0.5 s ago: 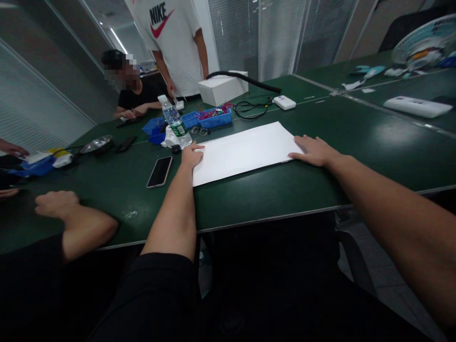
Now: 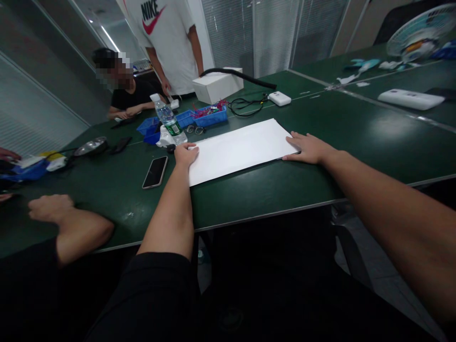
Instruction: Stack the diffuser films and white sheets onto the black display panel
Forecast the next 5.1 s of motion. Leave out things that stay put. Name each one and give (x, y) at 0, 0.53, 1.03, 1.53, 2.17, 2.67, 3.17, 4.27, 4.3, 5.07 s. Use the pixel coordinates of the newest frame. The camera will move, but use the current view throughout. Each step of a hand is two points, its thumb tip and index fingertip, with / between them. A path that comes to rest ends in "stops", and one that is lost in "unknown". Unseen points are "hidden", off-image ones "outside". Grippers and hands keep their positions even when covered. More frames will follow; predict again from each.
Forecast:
stack of white sheets and diffuser films: (241, 150) (241, 150) (241, 150) (241, 150) (242, 146) (241, 147) (252, 149) (303, 150) (303, 150) (317, 124)
black display panel: hidden hidden hidden hidden (246, 168) (247, 167) (257, 173) (290, 177) (290, 177) (315, 138)
left hand: (198, 147)/(194, 146) (207, 151)/(206, 147) (218, 182)/(226, 163) (207, 188)/(212, 170) unknown
right hand: (282, 158)/(284, 139) (279, 159)/(278, 142) (280, 159)/(279, 142) (279, 159)/(283, 137) (287, 144)/(299, 138) (295, 128)/(296, 128) (318, 145)/(320, 139) (336, 173)/(321, 174) (336, 173)/(320, 172) (401, 122)/(381, 113)

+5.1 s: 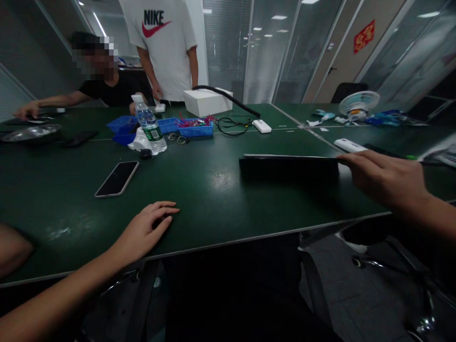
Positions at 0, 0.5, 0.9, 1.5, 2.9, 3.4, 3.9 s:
stack of white sheets and diffuser films: (291, 156) (299, 144) (295, 144) (294, 141) (310, 155) stops
black display panel: (289, 169) (302, 155) (298, 155) (295, 150) (249, 198) (209, 189) (207, 177)
left hand: (174, 217)/(180, 212) (161, 240)/(168, 217) (157, 238)/(164, 220) (153, 241)/(161, 225) (144, 253)/(127, 226) (154, 236)/(163, 215) (167, 214)/(174, 197)
right hand: (351, 168)/(338, 158) (347, 154)/(338, 148) (349, 153)/(334, 148) (349, 155)/(329, 151) (275, 225)/(252, 210) (231, 211)/(221, 200) (270, 165)/(271, 156)

